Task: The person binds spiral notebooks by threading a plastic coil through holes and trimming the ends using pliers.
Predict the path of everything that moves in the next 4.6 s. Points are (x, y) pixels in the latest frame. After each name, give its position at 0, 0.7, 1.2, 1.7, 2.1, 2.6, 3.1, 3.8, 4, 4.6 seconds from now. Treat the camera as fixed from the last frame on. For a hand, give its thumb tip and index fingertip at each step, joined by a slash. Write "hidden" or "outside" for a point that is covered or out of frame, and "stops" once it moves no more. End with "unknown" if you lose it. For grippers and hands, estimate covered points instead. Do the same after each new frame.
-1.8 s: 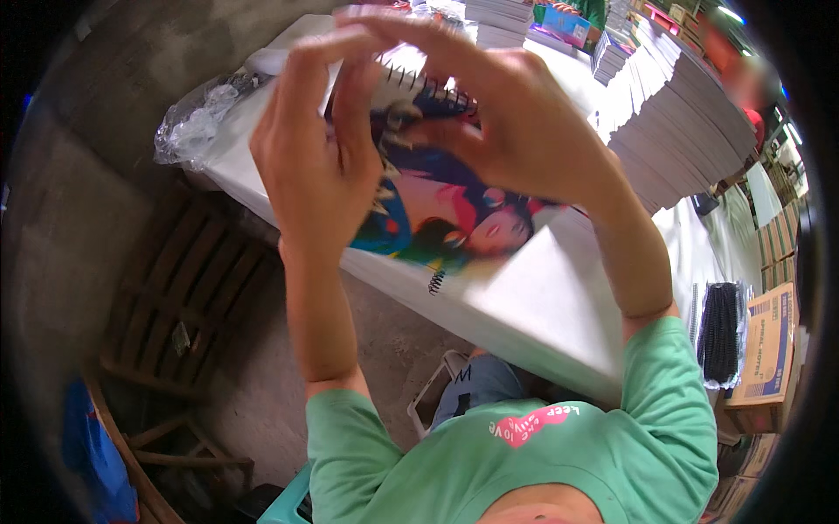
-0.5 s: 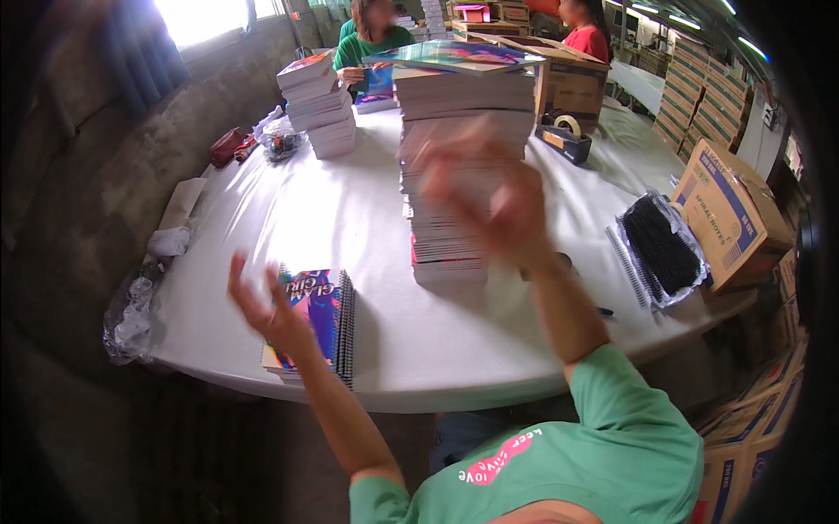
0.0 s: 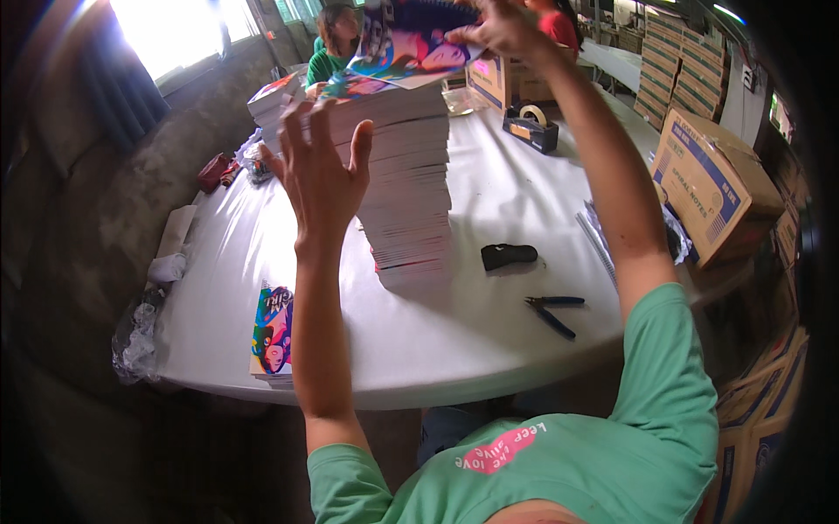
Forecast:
Glam Girl notebook: (417, 39) (501, 309) (460, 331) (456, 326) stops
black spiral coil: hidden hidden (560, 231) (530, 267) (529, 294) (533, 302) (558, 269) (535, 301) (565, 282) (538, 303)
left hand: (363, 123)/(331, 101) (491, 307)/(496, 290) (477, 328)/(475, 312) (499, 318)/(477, 307) (507, 320)/(476, 315) (515, 322)/(478, 319) (510, 319)/(480, 318) (494, 324)/(489, 302) (502, 316)/(498, 293) (507, 318)/(491, 299)
right hand: (450, 37)/(451, 1) (523, 314)/(509, 288) (561, 240)/(557, 222) (532, 274)/(509, 262) (531, 289)/(519, 287) (529, 298)/(519, 306) (540, 307)/(521, 306) (517, 308)/(518, 297) (516, 301)/(516, 291) (530, 315)/(521, 299)

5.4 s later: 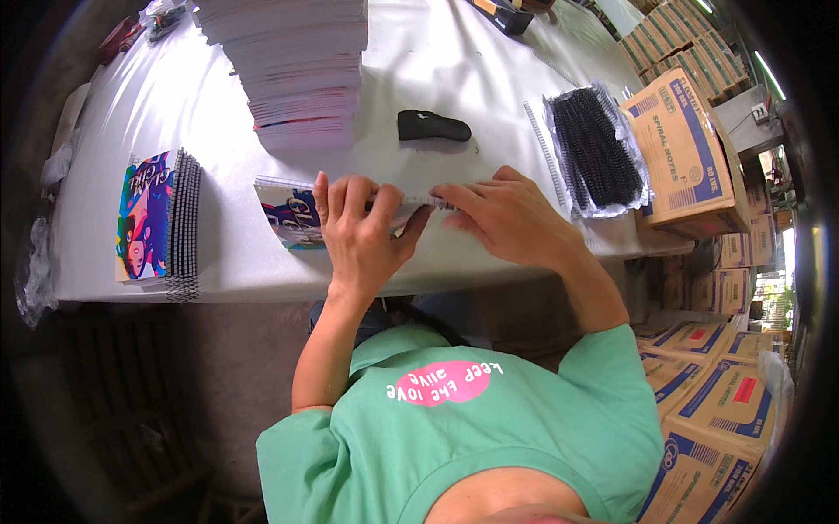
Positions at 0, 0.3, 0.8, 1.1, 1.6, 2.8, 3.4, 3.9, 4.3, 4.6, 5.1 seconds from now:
Glam Girl notebook: (347, 214) (350, 213) (358, 216) (345, 219) (343, 221) (338, 223) (369, 224) (383, 225) (384, 238) (381, 235) (382, 168)
black spiral coil: (478, 204) (493, 202) (512, 216) (491, 233) (501, 241) (450, 221) (440, 220) (423, 211) (416, 233) (389, 223) (399, 146)
black rubber pad tool: (433, 126) (433, 126) (433, 126) (426, 126) (471, 223) (397, 180) (367, 187) (350, 170) (330, 206) (327, 173) (461, 129)
left hand: (419, 212)/(395, 198) (423, 219)/(399, 200) (443, 227)/(404, 203) (426, 235)/(391, 210) (430, 231)/(389, 230) (389, 233)/(330, 209) (381, 228)/(319, 201) (367, 217)/(299, 180) (363, 223)/(289, 175) (358, 224)/(290, 174) (347, 192)/(334, 184)
right hand: (454, 225)/(448, 201) (443, 216)/(453, 205) (455, 228)/(444, 205) (448, 144)/(429, 122) (486, 216)/(451, 219) (408, 176)/(395, 171) (398, 191)/(371, 181) (386, 191)/(357, 174) (366, 182)/(334, 175) (362, 171)/(334, 161) (472, 230)/(485, 197)

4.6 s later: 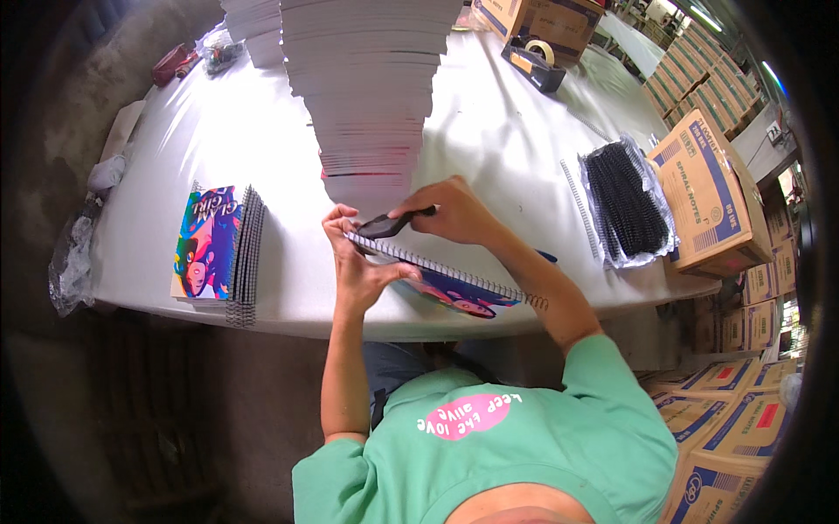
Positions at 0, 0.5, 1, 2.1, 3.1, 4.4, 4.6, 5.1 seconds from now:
Glam Girl notebook: (439, 282) (445, 223) (445, 206) (315, 274) (215, 243) (155, 280) stops
black spiral coil: (448, 271) (462, 206) (454, 200) (293, 228) (185, 230) (175, 242) stops
black rubber pad tool: (391, 223) (506, 186) stops
blue-handled pliers: (545, 255) (522, 264) (479, 271) (519, 269) stops
left hand: (419, 270)/(358, 221) (413, 242)/(403, 234) (429, 248)/(425, 223) (239, 305)/(206, 284) (171, 279)/(180, 263) outside outside outside
right hand: (422, 224)/(398, 213) (515, 281)/(527, 250) (471, 293)/(462, 258) (437, 229)/(444, 185) (244, 161)/(248, 176) outside outside outside

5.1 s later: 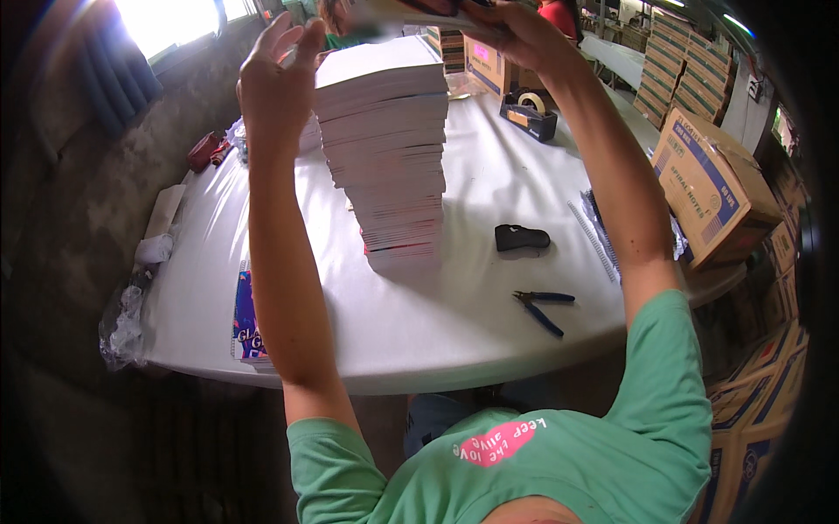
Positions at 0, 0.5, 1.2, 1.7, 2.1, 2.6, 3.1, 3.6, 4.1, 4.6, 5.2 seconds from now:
Glam Girl notebook: (413, 13) (419, 13) (455, 40) (477, 286) (442, 298) (436, 314) (437, 312) (433, 307) (438, 313) (430, 308) (430, 312)
black spiral coil: hidden hidden hidden hidden (598, 248) (601, 245) (571, 272) (537, 336) (547, 282) (529, 280) (535, 280)
left hand: (325, 27)/(290, 19) (315, 5)/outside (322, 66)/(314, 54) (490, 297)/(479, 243) (472, 291)/(467, 273) (481, 302)/(467, 281) (480, 297)/(466, 276) (485, 299)/(475, 281) (504, 295)/(475, 295) (499, 294)/(479, 286) (508, 298)/(488, 300)
right hand: (463, 24)/(454, 21) (469, 16)/(435, 15) (493, 40)/(483, 38) (499, 286)/(479, 264) (565, 224)/(571, 203) (577, 225)/(593, 209) (560, 262)/(557, 221) (523, 301)/(512, 274) (533, 285)/(523, 271) (513, 288)/(502, 281) (520, 284)/(507, 280)

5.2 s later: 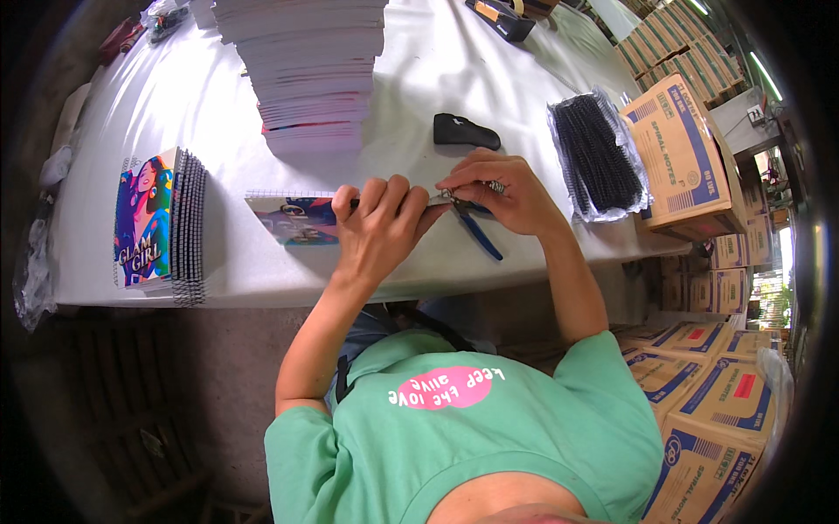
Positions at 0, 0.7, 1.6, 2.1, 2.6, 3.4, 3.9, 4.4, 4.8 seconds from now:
Glam Girl notebook: (334, 216) (337, 205) (346, 197) (344, 211) (346, 202) (355, 207) (375, 213) (387, 200) (374, 200)
black spiral coil: (478, 190) (485, 195) (463, 194) (486, 223) (476, 212) (451, 212) (464, 204) (479, 179) (469, 154)
black rubber pad tool: (465, 131) (465, 131) (465, 131) (455, 131) (477, 180) (398, 177) (443, 155) (524, 77) (411, 146)
left hand: (440, 206)/(413, 207) (439, 209)/(415, 200) (419, 193)/(387, 183) (419, 214)/(381, 203) (425, 211)/(380, 202) (412, 218)/(352, 161) (393, 216)/(344, 192) (385, 197)/(346, 170) (382, 198)/(357, 185)
right hand: (460, 192)/(444, 184) (465, 205)/(448, 190) (450, 198)/(447, 179) (474, 148)/(459, 127) (477, 184)/(456, 184) (434, 181)/(410, 170) (417, 169)/(392, 167) (508, 111)/(507, 90) (405, 185)/(417, 148)

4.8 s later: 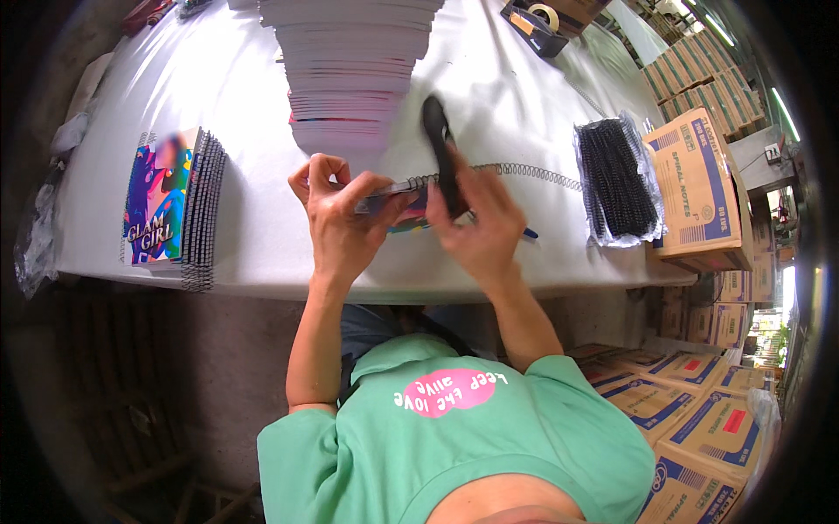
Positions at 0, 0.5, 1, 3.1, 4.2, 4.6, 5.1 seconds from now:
Glam Girl notebook: (400, 204) (414, 240) (418, 242) (418, 139) (400, 180) (324, 216) (83, 234)
black spiral coil: (498, 169) (449, 238) (480, 260) (423, 140) (408, 133) (291, 165) (43, 218)
black rubber pad tool: (443, 155) (591, 178) (441, 205) (512, 155) stops
blue-handled pliers: (524, 232) (524, 232) (524, 232) (492, 231) (499, 233) (503, 250) hidden
left hand: (408, 203)/(385, 188) (413, 235)/(381, 187) (404, 236)/(376, 198) (388, 186)/(383, 165) (321, 184)/(309, 160) (201, 257)/(179, 244) (58, 302)/(48, 303)
right hand: (434, 193)/(451, 157) (592, 218)/(584, 174) (455, 218)/(427, 197) (485, 249)/(497, 217) (486, 250)/(496, 216) (424, 191)/(434, 149) (108, 92)/(104, 36)

